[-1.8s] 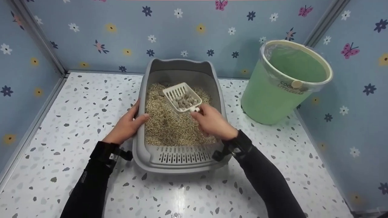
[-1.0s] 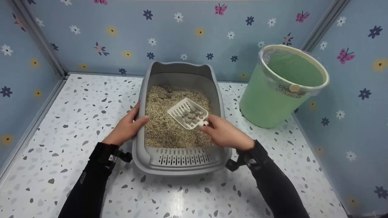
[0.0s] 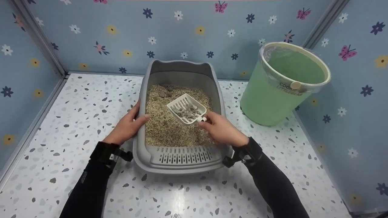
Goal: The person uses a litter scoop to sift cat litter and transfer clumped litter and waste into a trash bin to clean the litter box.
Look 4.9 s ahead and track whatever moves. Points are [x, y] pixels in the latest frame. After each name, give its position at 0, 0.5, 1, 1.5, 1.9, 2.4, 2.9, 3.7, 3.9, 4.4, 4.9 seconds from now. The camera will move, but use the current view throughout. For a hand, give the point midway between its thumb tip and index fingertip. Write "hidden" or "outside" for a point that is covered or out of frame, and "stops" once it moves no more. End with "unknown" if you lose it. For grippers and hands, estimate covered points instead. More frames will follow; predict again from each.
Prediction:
white slotted litter scoop: [187, 109] [190, 106] [205, 93] [245, 69] [280, 56] [299, 59] [295, 63] [292, 59] [285, 48] [220, 72] [204, 88]
bunch of gray litter clumps: [189, 111] [191, 109] [206, 96] [246, 73] [280, 60] [299, 63] [292, 70] hidden hidden hidden hidden
right hand: [196, 122] [199, 119] [214, 107] [252, 85] [282, 73] [297, 74] [300, 78] [299, 73] [295, 63] [233, 81] [214, 88]

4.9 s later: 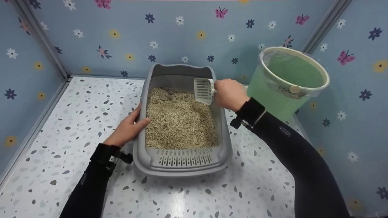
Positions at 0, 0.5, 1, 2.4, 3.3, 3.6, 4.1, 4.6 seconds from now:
white slotted litter scoop: [204, 91] [204, 96] hidden [188, 89] [172, 92] [170, 92] [165, 90] [159, 95]
bunch of gray litter clumps: [165, 96] [165, 96] [165, 96] [165, 96] [165, 96] [165, 95] [161, 93] [159, 101]
right hand: [214, 91] [205, 81] [202, 78] [192, 78] [180, 80] [178, 79] [171, 77] [164, 83]

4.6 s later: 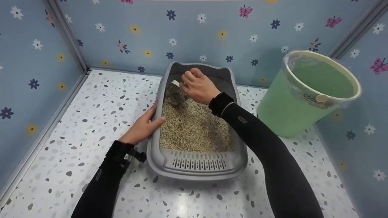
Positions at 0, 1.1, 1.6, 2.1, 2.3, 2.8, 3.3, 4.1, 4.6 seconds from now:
white slotted litter scoop: [176, 94] [214, 99] [216, 103] [207, 97] [203, 94] [195, 92] [194, 96] [191, 99] [186, 101]
right hand: [182, 82] [214, 76] [216, 81] [208, 78] [203, 78] [196, 78] [199, 81] [196, 90] [193, 95]

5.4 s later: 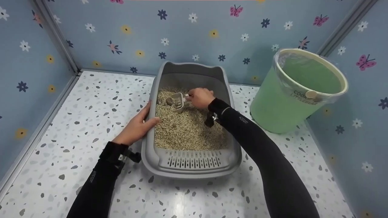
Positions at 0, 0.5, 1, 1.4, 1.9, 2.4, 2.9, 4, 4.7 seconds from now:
white slotted litter scoop: [176, 102] [174, 104] [173, 107] [171, 100] [170, 95] [172, 91] [170, 93] [182, 81] [183, 84]
bunch of gray litter clumps: [169, 102] [171, 104] [173, 106] [172, 99] [171, 95] [173, 91] [172, 93] [182, 81] [185, 85]
right hand: [184, 97] [185, 99] [183, 104] [182, 98] [182, 93] [181, 89] [182, 92] [194, 88] [196, 90]

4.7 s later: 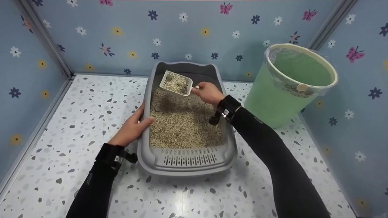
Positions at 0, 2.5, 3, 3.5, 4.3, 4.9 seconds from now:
white slotted litter scoop: [176, 84] hidden hidden [195, 108] [198, 107] [200, 107]
bunch of gray litter clumps: [178, 84] hidden hidden [194, 108] [197, 108] [200, 108]

